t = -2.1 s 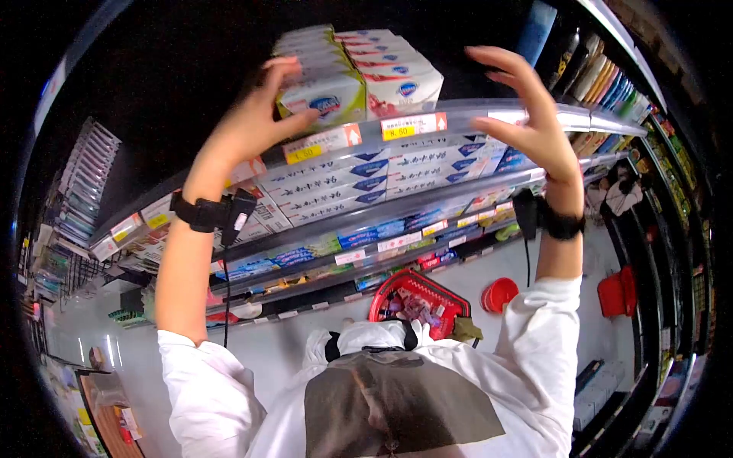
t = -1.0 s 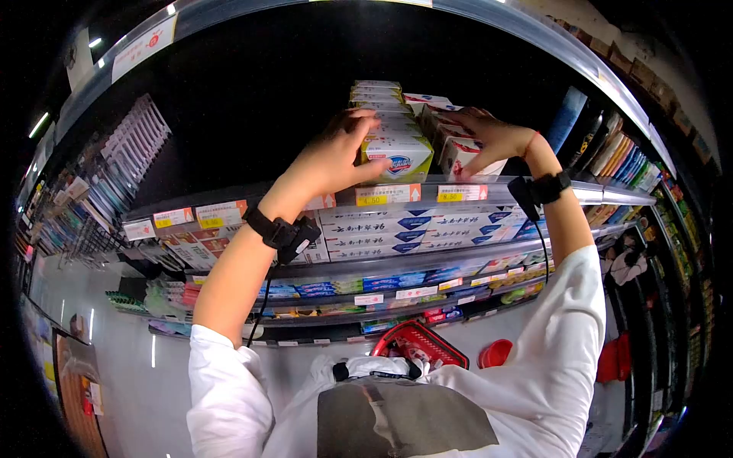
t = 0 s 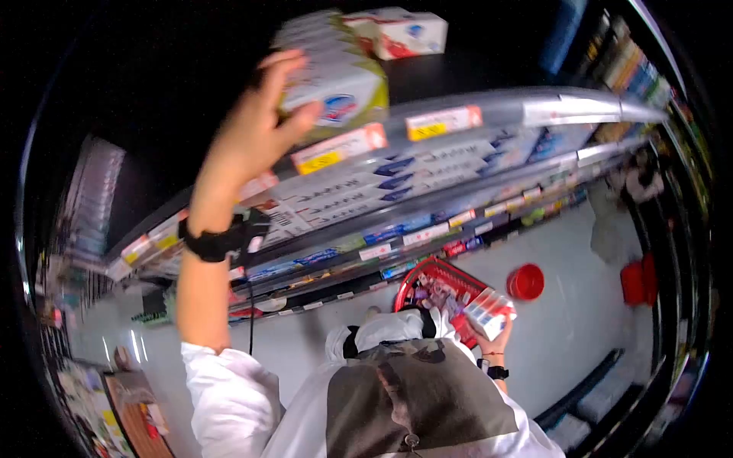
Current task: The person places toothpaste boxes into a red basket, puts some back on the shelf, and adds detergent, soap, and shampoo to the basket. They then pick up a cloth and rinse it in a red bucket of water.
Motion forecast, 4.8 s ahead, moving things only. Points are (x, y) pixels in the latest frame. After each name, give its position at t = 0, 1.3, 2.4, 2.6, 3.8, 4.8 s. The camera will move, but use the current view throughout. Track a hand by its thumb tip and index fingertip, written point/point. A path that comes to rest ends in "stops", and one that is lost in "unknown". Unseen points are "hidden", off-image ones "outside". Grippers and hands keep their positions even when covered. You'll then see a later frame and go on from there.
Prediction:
bunch of white and red soap boxes: (401, 33) (401, 33) (480, 329) (466, 345) hidden hidden
bunch of green and white soap boxes: (334, 94) (334, 94) (334, 94) (334, 94) (347, 91) (546, 95)
left hand: (306, 104)/(305, 58) (312, 109)/(295, 58) (301, 93)/(308, 57) (303, 92)/(310, 55) (291, 81)/(283, 56) (301, 92)/(307, 72)
right hand: (510, 309)/(493, 298) (455, 35)/outside (477, 325)/(480, 319) (469, 335)/(465, 340) (354, 107)/(337, 40) (539, 152)/(593, 89)

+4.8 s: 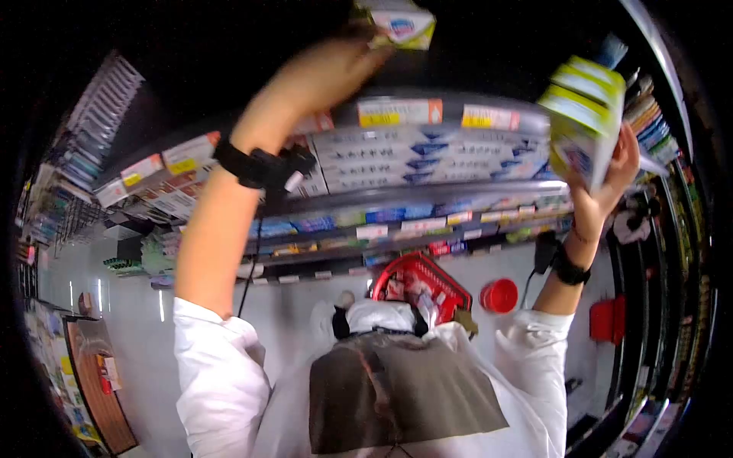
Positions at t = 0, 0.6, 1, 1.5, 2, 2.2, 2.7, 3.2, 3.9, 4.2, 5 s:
bunch of green and white soap boxes: (584, 120) (447, 348) (436, 315) hidden hidden hidden hidden hidden hidden hidden hidden
bunch of green and white soap boxes: (399, 25) (399, 25) (399, 25) (399, 25) (399, 25) (397, 25) (400, 33) (458, 62) (561, 148) (467, 305) hidden
left hand: (384, 52)/(388, 38) (404, 63)/(414, 56) (401, 67)/(410, 64) (395, 63)/(394, 58) (377, 69)/(371, 71) (379, 68)/(371, 73) (382, 61)/(374, 67) (399, 51)/(373, 27) (463, 96)/(448, 39) (466, 105)/(450, 81) (461, 104)/(450, 76)
right hand: (570, 162)/(620, 126) (447, 353)/(437, 351) (444, 320)/(437, 321) (516, 256)/(510, 249) (430, 36)/outside (405, 26)/outside (397, 36)/(366, 2) (466, 73)/(479, 11) (545, 163)/(597, 155) (476, 305)/(467, 300) (474, 294)/(472, 294)

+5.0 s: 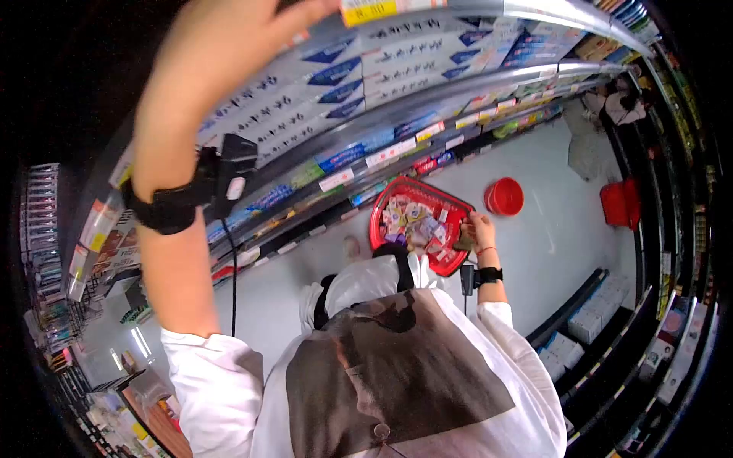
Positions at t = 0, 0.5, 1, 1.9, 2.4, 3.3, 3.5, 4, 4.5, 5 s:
small bunch of green and white soap boxes: outside outside hidden (581, 165) (461, 258) hidden hidden hidden hidden hidden
left hand: outside (321, 2)/outside (319, 5)/outside (333, 3)/outside (330, 5)/outside (349, 13)/outside (521, 97)/(500, 57) (646, 287)/(644, 271) (531, 316)/(527, 313) (325, 252)/(325, 247)

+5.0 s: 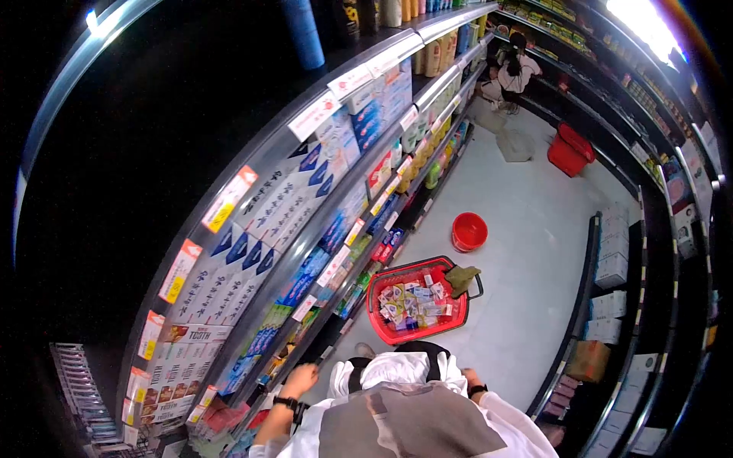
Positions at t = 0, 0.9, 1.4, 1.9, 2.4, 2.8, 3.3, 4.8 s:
blue spray can: (301, 27) (301, 27) (301, 27) (301, 27) (301, 27) (301, 27) (332, 18) (444, 247)
left hand: (324, 366)/(323, 362) (316, 364)/(315, 371) (307, 373)/(306, 378) (315, 366)/(314, 370) (361, 274)/(357, 274) (358, 241)/(355, 235) (351, 234)/(350, 228) (364, 279)/(360, 273)
right hand: (455, 373)/(455, 376) (457, 400)/(456, 401) (448, 376)/(447, 376) (451, 334)/(450, 336) (467, 180)/(466, 177) (378, 30)/(373, 8) (332, 23)/(322, 6) (440, 244)/(446, 238)

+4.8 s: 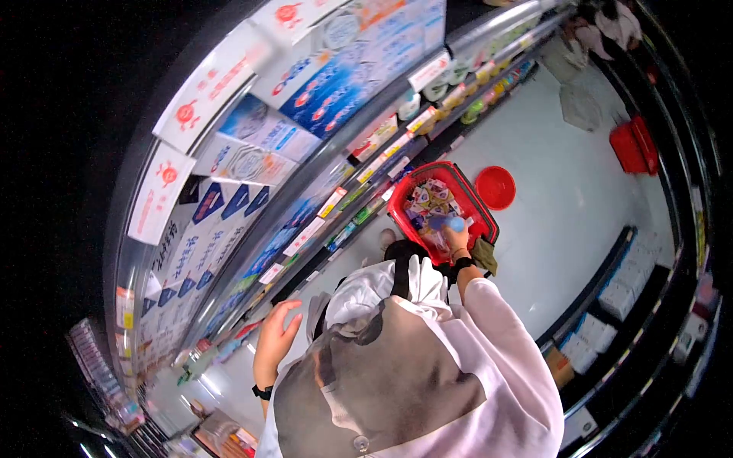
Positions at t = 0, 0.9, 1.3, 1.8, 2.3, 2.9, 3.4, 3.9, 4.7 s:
blue spray can: (447, 223) hidden hidden hidden hidden hidden hidden (420, 193) (420, 193)
pair of black sunflower shampoo bottles: hidden hidden hidden hidden hidden (614, 85) (449, 221) (467, 244) (436, 245)
left hand: (299, 314)/(299, 301) (301, 298)/(303, 279) unknown
right hand: (442, 221)/(453, 215) (490, 180)/(473, 181) unknown

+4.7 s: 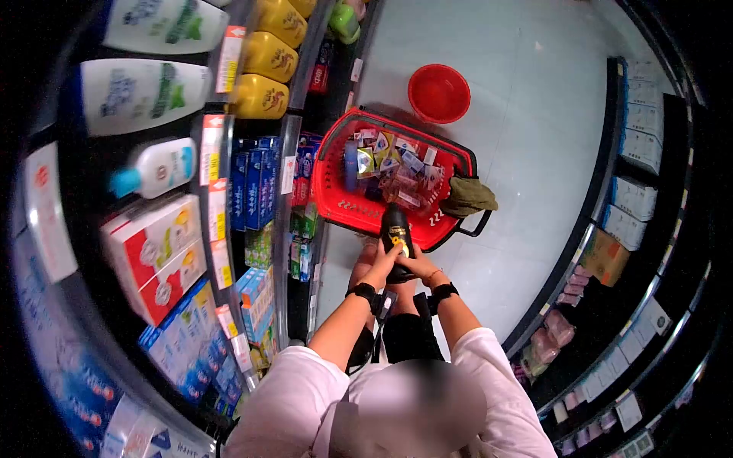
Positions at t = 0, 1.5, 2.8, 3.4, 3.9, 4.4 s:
pair of black sunflower shampoo bottles: (396, 242) (355, 187) stops
pair of black and yellow bottles: hidden hidden hidden (310, 274) (361, 220) (373, 159)
right hand: (394, 254)/(402, 239) (390, 259)/(384, 243) unknown

